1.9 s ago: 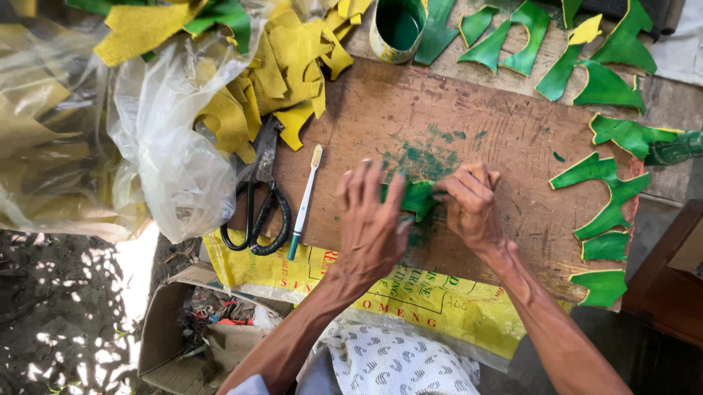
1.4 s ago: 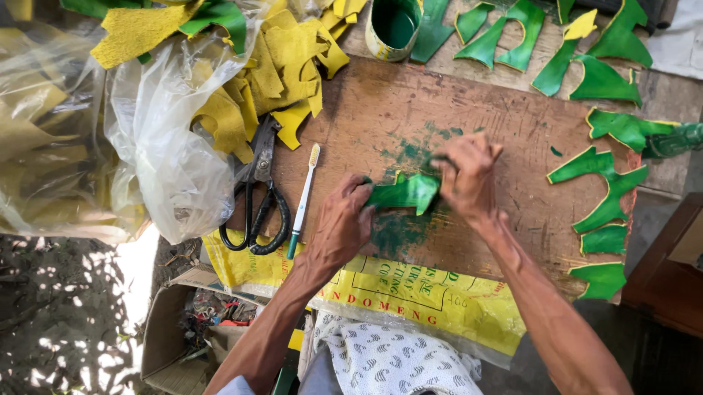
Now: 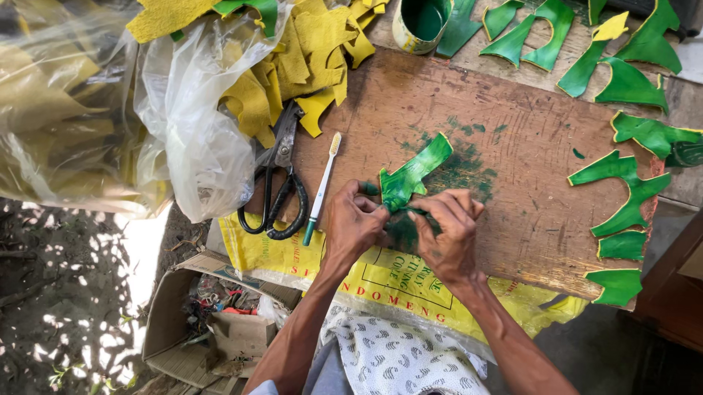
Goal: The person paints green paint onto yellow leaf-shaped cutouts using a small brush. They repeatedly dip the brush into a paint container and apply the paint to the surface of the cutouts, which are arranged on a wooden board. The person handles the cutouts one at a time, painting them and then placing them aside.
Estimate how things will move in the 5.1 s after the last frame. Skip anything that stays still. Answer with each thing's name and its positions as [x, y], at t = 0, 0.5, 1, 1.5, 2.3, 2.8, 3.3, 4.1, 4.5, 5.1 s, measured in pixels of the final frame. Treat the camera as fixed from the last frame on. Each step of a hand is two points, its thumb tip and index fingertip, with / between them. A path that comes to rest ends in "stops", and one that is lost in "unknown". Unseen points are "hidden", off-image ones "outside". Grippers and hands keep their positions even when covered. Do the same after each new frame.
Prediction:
green cutout with a flared end: [414, 173] [413, 169] [411, 168] [411, 169] [413, 170] [416, 165] [429, 146] [413, 172] [408, 178] [411, 169]
small green-stained paint pad: [418, 213] [400, 210] [396, 209] [397, 202] [399, 208] [392, 195] [386, 181] [407, 201] [403, 205] [396, 210]
left hand: [386, 206]/[377, 194] [373, 203]/[385, 182] [372, 201]/[381, 179] [369, 207]/[383, 183] [377, 212]/[385, 187] [368, 207]/[380, 194] [381, 223]/[374, 165] [382, 217]/[378, 174] stops
right hand: [410, 214]/[414, 206] [395, 210]/[394, 201] [392, 204]/[396, 200] [400, 197]/[399, 195] [405, 205]/[396, 202] [397, 195]/[391, 198] [389, 181]/[387, 180] [398, 199]/[401, 194] [411, 180]/[417, 177] [402, 211]/[397, 207]

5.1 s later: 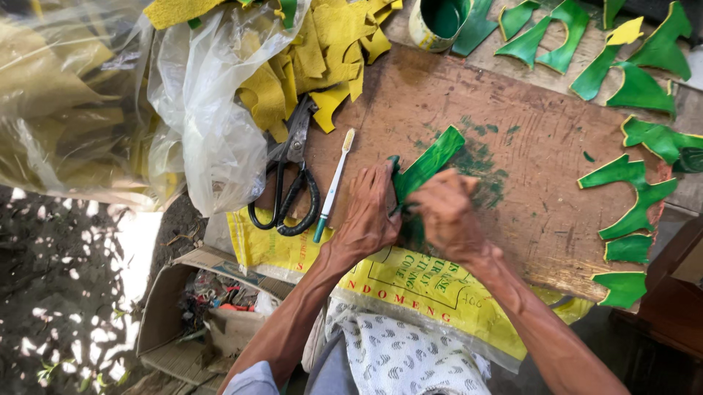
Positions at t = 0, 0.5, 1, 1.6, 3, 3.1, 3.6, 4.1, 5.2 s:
small green-stained paint pad: [411, 205] [406, 181] [414, 182] [424, 182] [459, 120] [459, 122] [459, 136] [475, 121] [511, 177]
left hand: [396, 211]/[392, 164] [396, 215]/[392, 164] [402, 223]/[391, 162] [419, 208]/[405, 163] [428, 204]/[403, 160] [432, 205]/[404, 160] [430, 203]/[402, 160] [428, 203]/[404, 160] [390, 151]/[399, 137]
right hand: [416, 206]/[413, 201] [418, 183]/[406, 185] [452, 210]/[440, 215] [422, 178]/[421, 177] [454, 118]/[457, 119] [430, 162]/[430, 161] [460, 131]/[460, 134] [473, 122]/[477, 119] [507, 179]/[515, 174]

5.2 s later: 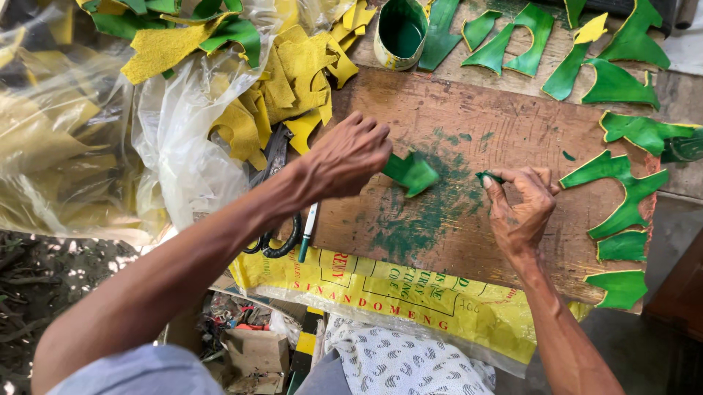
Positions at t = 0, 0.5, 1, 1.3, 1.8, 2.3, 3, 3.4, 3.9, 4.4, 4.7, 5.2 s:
green cutout with a flared end: [408, 172] [398, 180] outside outside outside hidden hidden hidden hidden hidden hidden hidden
long narrow green strip: hidden hidden outside outside outside outside outside outside [460, 129] [446, 152] stops
small green-stained paint pad: [488, 178] [438, 196] [464, 194] [462, 194] [452, 226] [438, 161] [419, 177] [473, 187] [539, 200] [411, 190] [392, 213] [386, 214]
left hand: [362, 162]/[370, 148] [379, 220]/[375, 203] outside outside outside unknown
right hand: [484, 180]/[491, 174] [433, 197]/[440, 192] [458, 192]/[465, 186] [458, 194]/[466, 187] [448, 222]/[456, 214] [437, 162]/[445, 154] [420, 177]/[426, 168] [476, 189]/[483, 180] [536, 202]/[547, 195] [408, 190]/[410, 184] [388, 215]/[388, 207] [385, 210]/[384, 203]

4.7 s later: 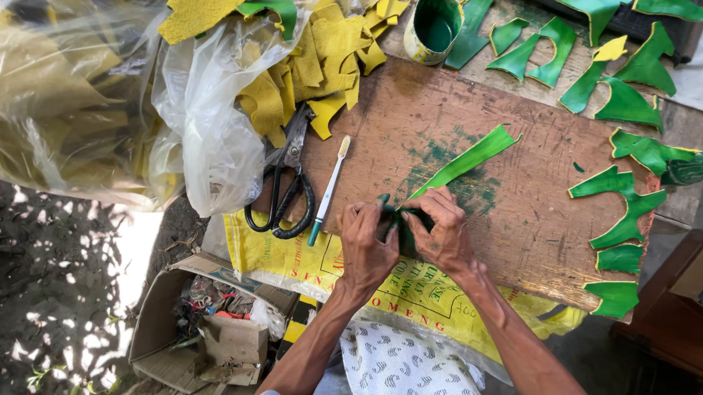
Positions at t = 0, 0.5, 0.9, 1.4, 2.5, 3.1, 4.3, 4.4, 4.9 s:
long narrow green strip: [464, 162] [465, 163] [465, 159] [439, 178] [453, 168] [454, 173] [454, 184] [455, 185] [449, 183]
small green-stained paint pad: [411, 214] [404, 215] [411, 204] [463, 166] [437, 209] [434, 204] [519, 141] hidden hidden
left hand: [393, 229]/[384, 201] [388, 228]/[377, 193] [398, 226]/[387, 194] [399, 221]/[389, 201] [414, 226]/[405, 196] [416, 227]/[411, 213] [416, 240]/[412, 227] stops
right hand: [407, 216]/[408, 207] [403, 210]/[404, 204] [405, 200]/[408, 195] [456, 159]/[460, 158] [433, 208]/[437, 203] [429, 203]/[432, 196] [512, 145]/[512, 147] [467, 186]/[466, 188] [485, 164]/[480, 172]

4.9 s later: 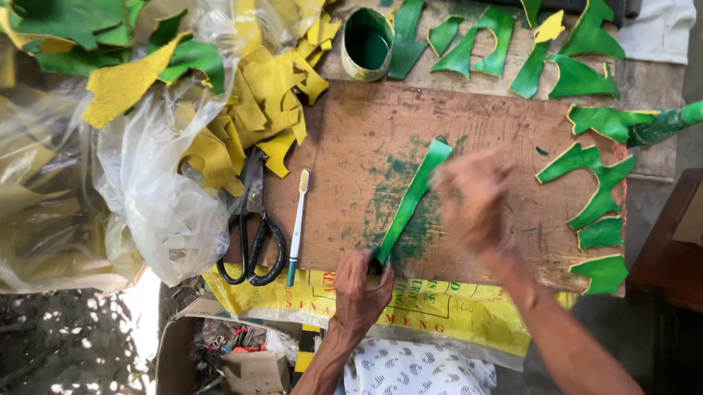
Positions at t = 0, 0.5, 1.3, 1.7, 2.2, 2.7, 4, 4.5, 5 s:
long narrow green strip: [414, 195] [417, 195] [428, 187] [426, 183] [417, 189] [423, 187] [372, 173] outside outside
small green-stained paint pad: hidden hidden [420, 234] [398, 242] [443, 172] [419, 219] [460, 167] [434, 162] [419, 152]
left hand: [386, 265]/[376, 254] [386, 262]/[376, 254] [389, 257]/[375, 236] [383, 253]/[370, 231] [378, 254]/[365, 228] [381, 244]/[371, 226] [350, 201]/[333, 177] unknown
right hand: [438, 178]/[436, 185] [443, 170]/[446, 171] [416, 232]/[420, 226] [392, 240]/[394, 233] [429, 180]/[431, 185] [411, 223]/[414, 218] [467, 166]/[470, 165] [433, 163]/[438, 157] [419, 155]/[427, 148]

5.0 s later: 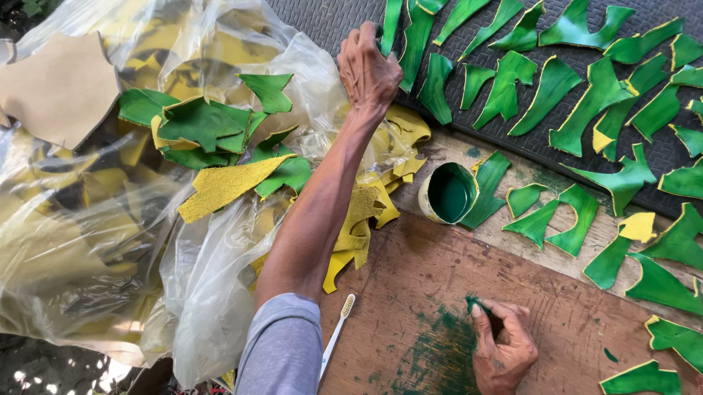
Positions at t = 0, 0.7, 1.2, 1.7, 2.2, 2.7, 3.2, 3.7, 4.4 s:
green cutout with a wavy edge: [415, 44] [415, 44] [415, 44] [415, 44] [418, 71] [444, 304] stops
curved tapered green cutout: [435, 87] [435, 87] [435, 87] [435, 87] [435, 87] [435, 87] [447, 98] [458, 191] [475, 345]
small green-stained paint pad: [476, 304] [477, 308] [476, 307] [475, 307] [479, 306] [516, 299] [502, 309] [516, 309] [490, 355]
left hand: [388, 55]/[376, 36] [367, 25]/[352, 5] [414, 99]/[401, 66] [408, 94]/[397, 66] [407, 96]/[399, 60] [425, 351]/[405, 291] [457, 113]/[436, 86] unknown
right hand: [476, 307]/[484, 301] [479, 311]/[485, 304] [477, 309]/[484, 304] [476, 308]/[483, 303] [481, 308]/[487, 303] [520, 303]/[525, 296] [503, 310]/[509, 306] [521, 313]/[525, 308] [489, 353]/[494, 349]

